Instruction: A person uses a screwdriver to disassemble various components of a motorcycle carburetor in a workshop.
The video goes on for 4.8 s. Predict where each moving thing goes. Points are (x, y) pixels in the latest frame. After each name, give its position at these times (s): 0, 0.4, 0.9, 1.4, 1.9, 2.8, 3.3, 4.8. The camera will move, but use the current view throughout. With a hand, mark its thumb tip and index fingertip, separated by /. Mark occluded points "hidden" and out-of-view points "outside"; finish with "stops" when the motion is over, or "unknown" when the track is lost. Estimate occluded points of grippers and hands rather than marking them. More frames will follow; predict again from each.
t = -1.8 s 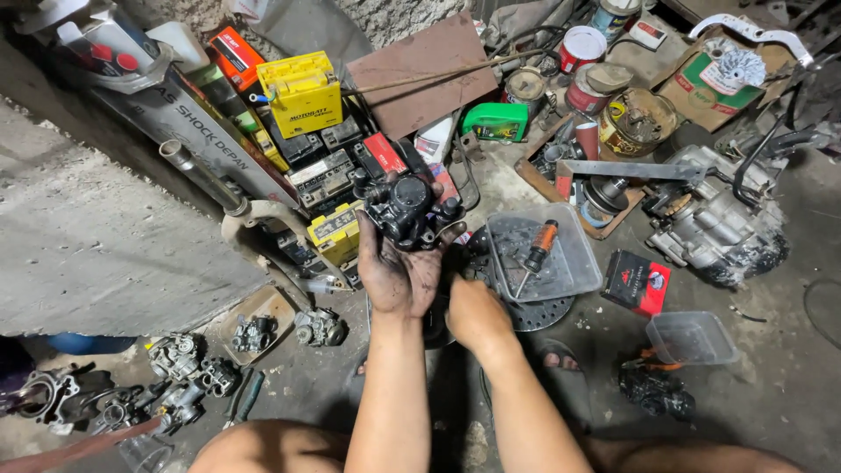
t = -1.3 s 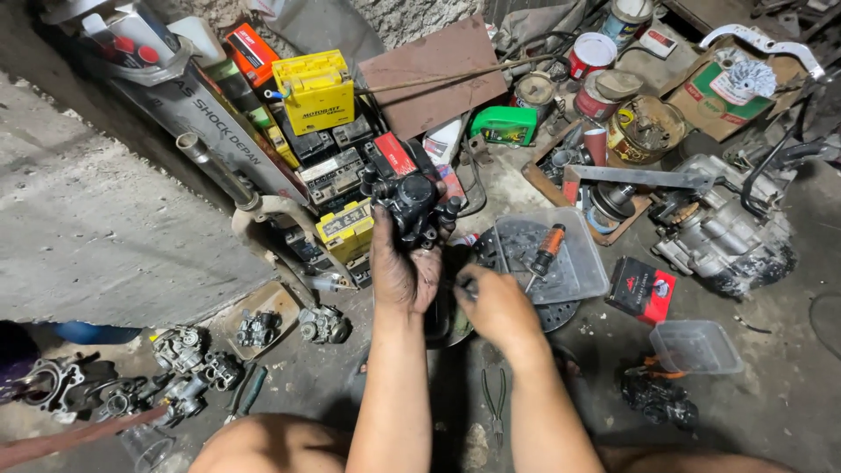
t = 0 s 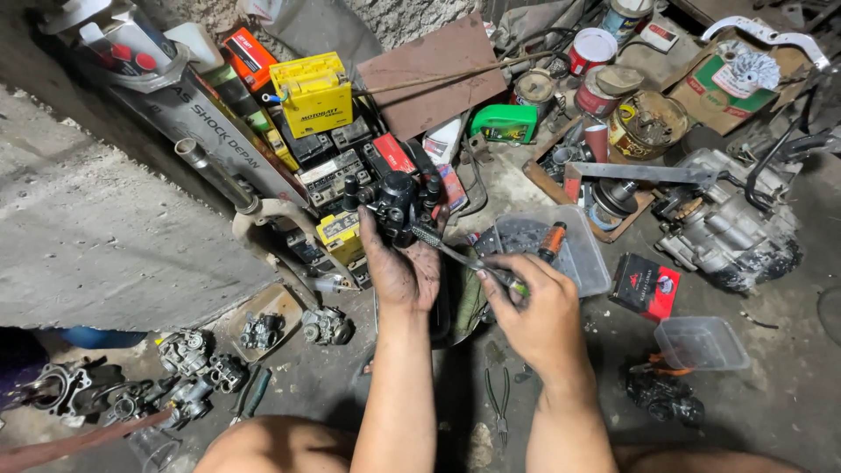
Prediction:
black metal brake caliper: (396, 204) (404, 205) (425, 211) (430, 212) (436, 220) (450, 218) (455, 219) (445, 216)
dirty green-handled toothbrush: (468, 260) (487, 252) (485, 254) (508, 250) (506, 260) (496, 246) stops
left hand: (362, 201)/(396, 179) (369, 192)/(388, 177) (399, 205)/(389, 193) (405, 198)/(397, 168) (421, 202)/(422, 173) (426, 204)/(426, 175) (430, 204)/(429, 175) (417, 203)/(423, 183)
right hand: (485, 274)/(485, 264) (501, 270)/(501, 259) (500, 268)/(496, 258) (522, 267)/(516, 259) (525, 277)/(516, 266) (510, 258)/(505, 251) (520, 264)/(519, 259) (515, 259)/(514, 254)

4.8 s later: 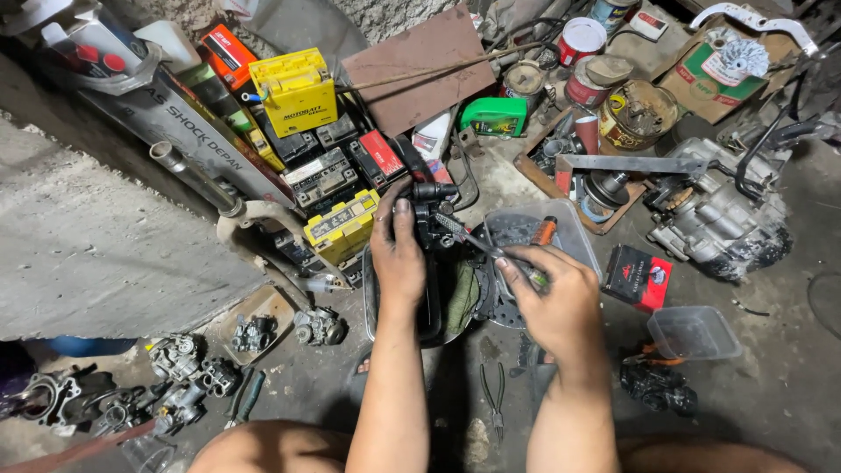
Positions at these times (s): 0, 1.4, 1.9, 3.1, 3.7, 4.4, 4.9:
black metal brake caliper: (431, 215) (438, 220) (427, 216) (426, 224) (404, 221) (407, 228) (427, 238)
dirty green-handled toothbrush: (488, 248) (486, 238) (491, 239) hidden (491, 229) (487, 251) (484, 238)
left hand: (402, 203)/(408, 182) (412, 205)/(417, 183) (400, 201)/(406, 185) (377, 196)/(425, 196) (370, 189)/(409, 190) (381, 205)/(426, 191) (405, 209)/(444, 216)
right hand: (503, 257)/(502, 252) (496, 249)/(494, 242) (503, 257)/(500, 251) (452, 316)/(449, 293) (508, 240)/(509, 236) (497, 258)/(496, 252) (493, 245)/(490, 245)

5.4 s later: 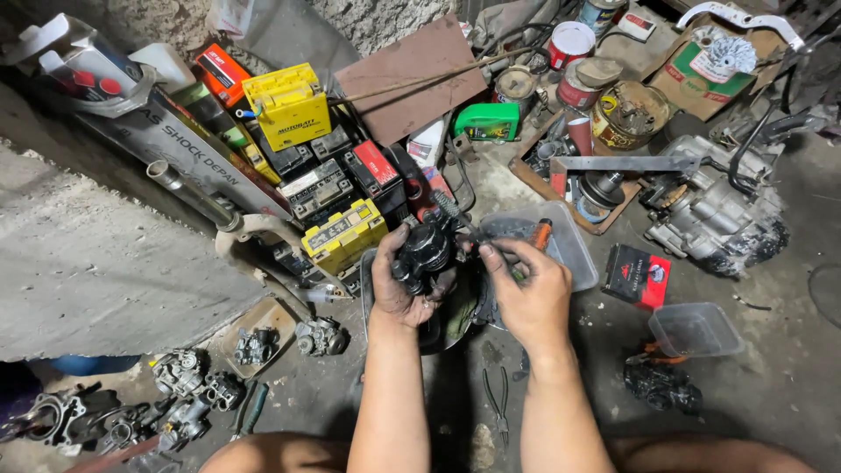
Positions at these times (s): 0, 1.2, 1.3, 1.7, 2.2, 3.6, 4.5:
black metal brake caliper: (426, 251) (415, 255) (418, 255) (445, 258) (444, 248) (451, 243) (382, 233)
dirty green-handled toothbrush: (477, 235) (470, 252) (468, 251) (481, 244) (488, 247) (508, 233) hidden
left hand: (399, 226)/(444, 236) (392, 233)/(431, 223) (397, 235)/(426, 222) (437, 240)/(429, 218) (463, 255)/(445, 204) (480, 261)/(437, 178) (344, 222)/(400, 198)
right hand: (486, 245)/(488, 244) (480, 260)/(477, 260) (480, 259)/(478, 260) (491, 254)/(486, 253) (504, 254)/(502, 255) (521, 247)/(521, 248) (457, 317)/(456, 310)

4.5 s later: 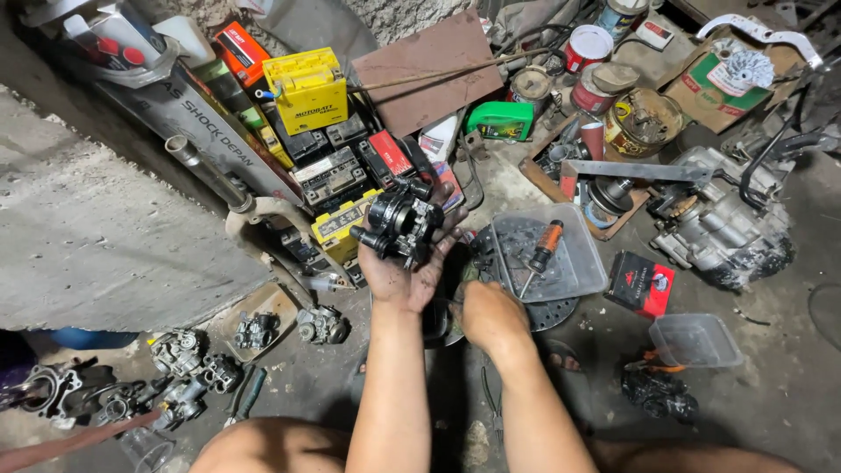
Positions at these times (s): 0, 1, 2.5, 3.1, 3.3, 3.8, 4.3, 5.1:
black metal brake caliper: (401, 223) (433, 232) (437, 241) (437, 241) (436, 241) (436, 241) (427, 242) (423, 241)
dirty green-handled toothbrush: hidden (487, 252) (491, 260) (499, 259) (507, 255) (499, 256) stops
left hand: (364, 211)/(420, 189) (407, 203)/(448, 218) (421, 208)/(437, 221) (421, 208)/(436, 223) (418, 210)/(435, 228) (419, 212)/(444, 231) (404, 212)/(455, 217) (404, 214)/(450, 217)
right hand: (466, 313)/(465, 306) (497, 262)/(495, 252) (506, 266)/(503, 260) (513, 264)/(508, 258) (526, 262)/(520, 257) (514, 260)/(509, 256) (515, 264)/(510, 258) (506, 260)/(503, 254)

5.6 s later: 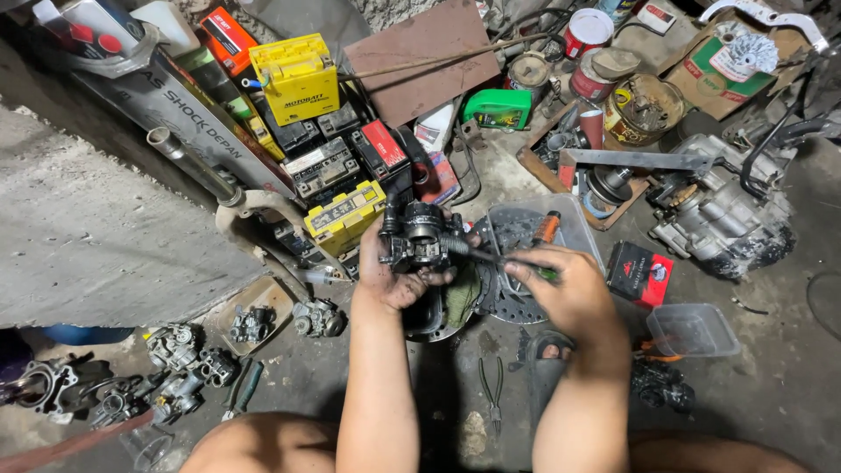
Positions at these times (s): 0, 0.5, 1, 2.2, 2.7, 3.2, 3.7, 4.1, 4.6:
black metal brake caliper: (419, 238) (427, 248) (433, 255) (413, 231) (406, 225) (403, 221) (405, 221) (374, 220) (372, 221)
dirty green-handled toothbrush: (498, 259) (499, 277) (501, 283) (478, 268) (481, 264) (479, 257) (474, 258) (457, 273) (442, 276)
left hand: (396, 201)/(453, 206) (410, 209)/(449, 219) (428, 222)/(463, 229) (382, 212)/(436, 190) (374, 204)/(416, 189) (379, 203)/(404, 199) (379, 212)/(395, 204) (343, 214)/(374, 188) (344, 211)/(363, 187)
right hand: (514, 266)/(508, 259) (508, 281)/(505, 275) (513, 286)/(510, 283) (495, 273)/(491, 267) (497, 271)/(494, 262) (495, 262)/(496, 256) (491, 265)/(491, 260) (473, 281)/(479, 279) (451, 288)/(451, 273)

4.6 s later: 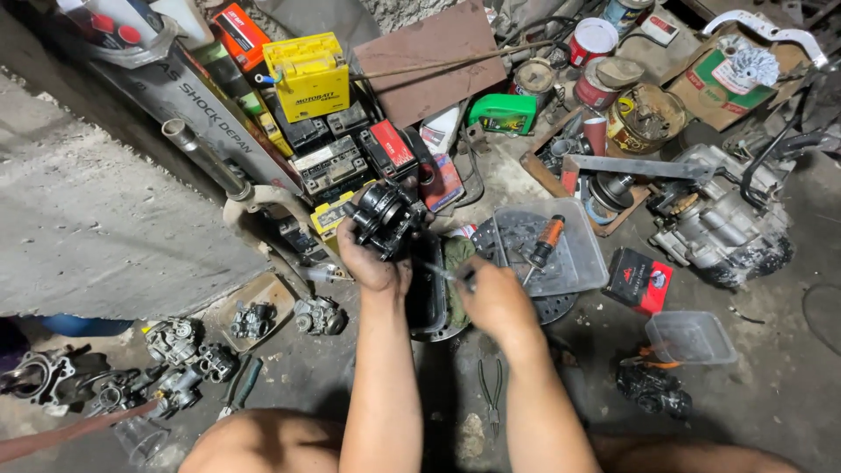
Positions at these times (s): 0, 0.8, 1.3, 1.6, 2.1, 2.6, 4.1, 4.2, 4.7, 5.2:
black metal brake caliper: (384, 218) (431, 203) (417, 192) (422, 194) (440, 205) (435, 206) (435, 216) (434, 217) (429, 220) (438, 228)
dirty green-handled toothbrush: (449, 276) (488, 242) (476, 241) (476, 239) (478, 245) (479, 243) (491, 244) (497, 242) (516, 242) (508, 235)
left hand: (356, 207)/(376, 185) (413, 202)/(399, 177) (399, 196)/(373, 183) (402, 191)/(389, 184) (413, 190)/(412, 190) (412, 193)/(408, 197) (410, 197)/(416, 200) (405, 195)/(416, 202) (401, 189)/(439, 208) (416, 185)/(448, 212)
right hand: (459, 288)/(458, 273) (502, 251)/(503, 256) (489, 256)/(491, 253) (486, 248)/(488, 242) (494, 256)/(493, 247) (501, 253)/(498, 246) (509, 255)/(503, 250) (517, 257)/(511, 252) (528, 250)/(522, 247) (525, 247)/(524, 240)

